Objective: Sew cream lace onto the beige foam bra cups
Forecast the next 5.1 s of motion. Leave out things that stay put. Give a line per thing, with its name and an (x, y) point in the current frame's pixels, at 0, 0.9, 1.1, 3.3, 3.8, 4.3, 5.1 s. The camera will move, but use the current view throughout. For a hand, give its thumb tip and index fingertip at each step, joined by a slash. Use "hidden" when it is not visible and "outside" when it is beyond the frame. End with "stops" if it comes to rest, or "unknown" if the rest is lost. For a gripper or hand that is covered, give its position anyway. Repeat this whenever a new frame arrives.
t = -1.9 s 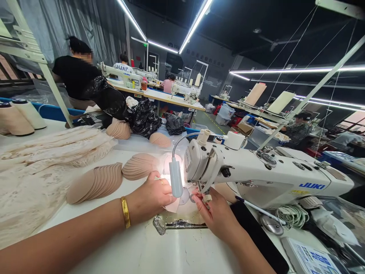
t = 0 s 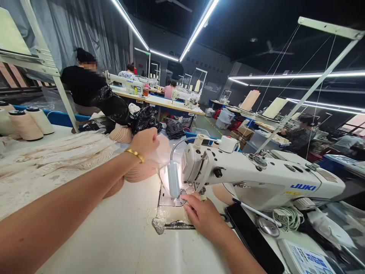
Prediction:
beige foam bra cup with lace: (162, 148) (167, 208) (166, 210) hidden hidden hidden hidden
black thread snips: hidden hidden hidden (212, 217) (212, 217) (187, 225) (211, 229)
left hand: (160, 139)/(157, 138) (165, 200)/(166, 206) (170, 198)/(172, 207) (26, 149)/(27, 136) unknown
right hand: (188, 205)/(181, 201) (188, 204)/(181, 200) (188, 204)/(181, 200) (204, 224)/(190, 220) outside/(184, 263) (190, 234)/(186, 235) (210, 241)/(208, 229)

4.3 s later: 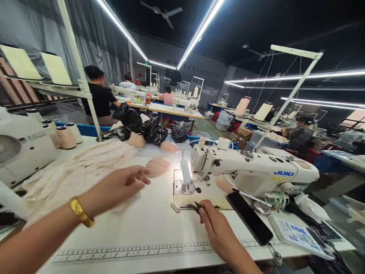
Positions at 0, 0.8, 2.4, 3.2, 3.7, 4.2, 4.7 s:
beige foam bra cup: hidden hidden hidden (163, 229) (174, 194) (181, 195) (182, 196)
cream lace piece: hidden (163, 208) (157, 220) (180, 217) (178, 197) (181, 200) (180, 201)
black thread snips: (197, 208) (216, 212) (226, 211) stops
left hand: (147, 182)/(147, 174) (115, 181)/(116, 169) (166, 165)/(165, 161) (165, 215)/(161, 219) (167, 195)/(165, 194) (169, 196)/(174, 202) (170, 195)/(175, 202)
right hand: (200, 209)/(197, 211) (215, 212)/(213, 207) (174, 194)/(176, 207) (186, 189)/(177, 204) (187, 198)/(183, 200) (189, 197)/(182, 201) (195, 198)/(185, 197)

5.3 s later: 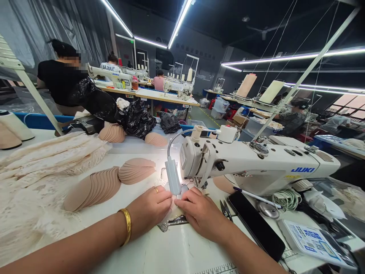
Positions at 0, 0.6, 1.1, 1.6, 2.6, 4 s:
beige foam bra cup: (171, 205) (173, 201) (171, 196) (164, 176) outside outside
cream lace piece: (169, 214) (170, 210) (170, 209) (165, 180) (147, 266) (161, 247)
left hand: (168, 204)/(170, 211) (173, 196)/(176, 199) (175, 193)/(171, 201) (168, 187)/(171, 194) outside/(154, 260) unknown

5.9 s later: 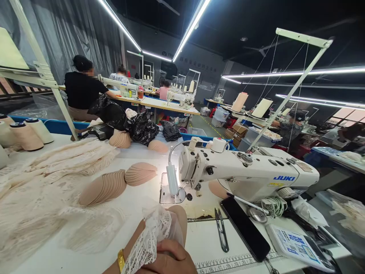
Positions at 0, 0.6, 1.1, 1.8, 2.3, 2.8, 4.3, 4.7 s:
beige foam bra cup: hidden hidden (171, 243) (162, 242) (162, 249) (152, 273) hidden hidden
cream lace piece: hidden hidden (173, 214) (153, 229) (161, 226) (153, 242) hidden hidden

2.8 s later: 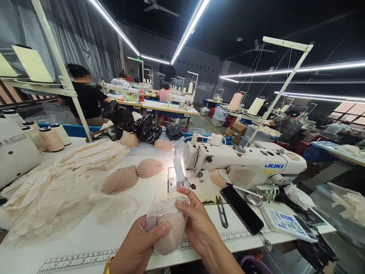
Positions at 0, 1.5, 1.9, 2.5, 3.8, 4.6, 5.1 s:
beige foam bra cup: (169, 231) outside hidden outside (173, 196) (183, 200) (183, 198)
cream lace piece: (167, 211) outside hidden outside (173, 230) (184, 215) (185, 212)
left hand: (171, 219)/(176, 210) outside unknown
right hand: (177, 200)/(178, 190) outside unknown

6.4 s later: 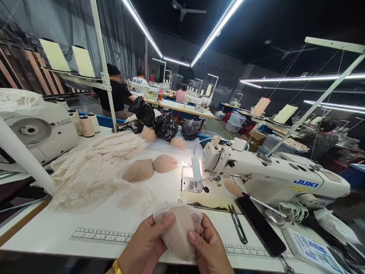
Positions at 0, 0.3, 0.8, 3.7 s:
beige foam bra cup: (181, 231) (184, 233) (178, 214) (197, 193)
cream lace piece: (178, 215) (182, 212) (172, 210) (196, 204)
left hand: (175, 211)/(183, 210) (187, 214)/(191, 210) (174, 194)/(173, 192) unknown
right hand: (191, 232)/(188, 214) (200, 211)/(196, 206) (192, 230)/(190, 226) (211, 195)/(204, 197)

